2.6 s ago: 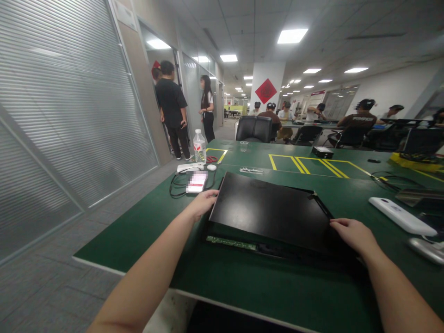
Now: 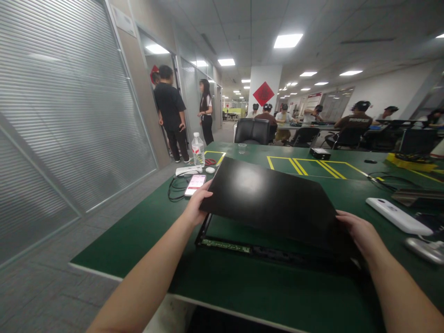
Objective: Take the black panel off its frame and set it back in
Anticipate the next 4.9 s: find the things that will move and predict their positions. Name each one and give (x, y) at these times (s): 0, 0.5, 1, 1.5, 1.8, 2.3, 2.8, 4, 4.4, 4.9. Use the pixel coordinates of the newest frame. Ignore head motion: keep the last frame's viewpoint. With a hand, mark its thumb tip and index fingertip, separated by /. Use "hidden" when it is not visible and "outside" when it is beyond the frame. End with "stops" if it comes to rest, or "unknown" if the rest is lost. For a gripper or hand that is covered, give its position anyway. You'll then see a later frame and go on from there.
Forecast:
flat black panel: (273, 199) (278, 196) (307, 192) (363, 197) (364, 200) (366, 203) hidden hidden (300, 197) (289, 199)
left hand: (213, 194)/(221, 178) (211, 193)/(219, 182) (216, 199)/(211, 203) (213, 210)/(206, 214) (210, 210)/(207, 213) (210, 209)/(208, 213) (211, 209)/(208, 213) (212, 198)/(210, 202) (212, 188)/(212, 191) (211, 190)/(216, 191)
right hand: (335, 216)/(330, 212) (342, 210)/(331, 205) (357, 212)/(358, 203) (368, 215)/(401, 209) (367, 216)/(401, 213) (366, 217)/(403, 218) unknown

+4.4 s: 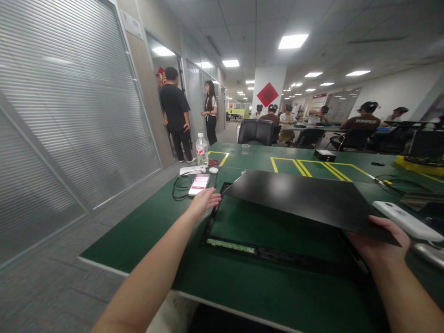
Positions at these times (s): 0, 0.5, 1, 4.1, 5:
flat black panel: (304, 199) (293, 200) (273, 202) (272, 208) (271, 212)
left hand: (215, 188)/(216, 191) (214, 190)/(220, 191) (214, 190)/(219, 186) (223, 198)/(224, 188) (225, 202)/(225, 193)
right hand: (366, 219)/(362, 207) (362, 219)/(350, 203) (341, 216)/(329, 211) unknown

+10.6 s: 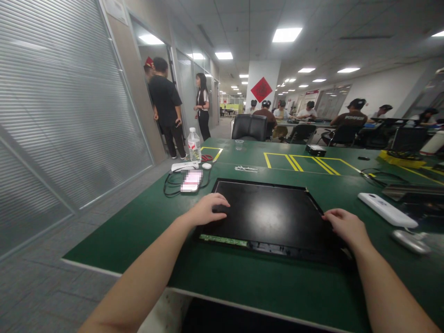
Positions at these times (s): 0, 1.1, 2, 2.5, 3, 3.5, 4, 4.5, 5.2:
left hand: (225, 216)/(229, 209) (226, 236)/(231, 234) (224, 235)/(228, 236) (227, 236)/(230, 234) (225, 235)/(231, 235) (226, 235)/(231, 235) (208, 200)/(206, 202) (208, 204)/(204, 209) (207, 200)/(204, 203)

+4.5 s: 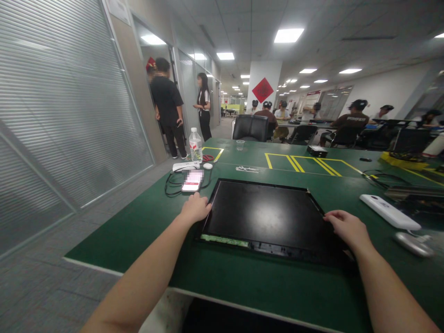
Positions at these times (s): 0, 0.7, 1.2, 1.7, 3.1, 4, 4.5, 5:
flat black panel: (266, 214) (265, 210) (265, 206) (265, 205) (265, 202) stops
left hand: (209, 204)/(205, 209) (209, 200)/(206, 203) (216, 193)/(208, 195) unknown

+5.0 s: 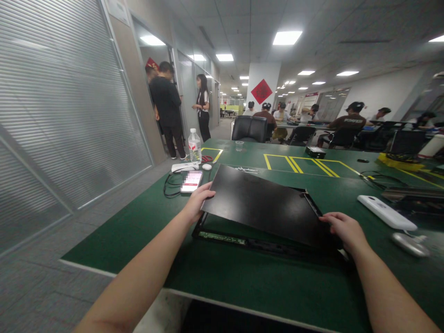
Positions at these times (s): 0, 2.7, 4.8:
flat black panel: (262, 202) (353, 199) hidden
left hand: (216, 193)/(221, 182) (205, 207)/(210, 199) (208, 205)/(210, 201)
right hand: (324, 216)/(323, 218) (363, 212)/(376, 214) unknown

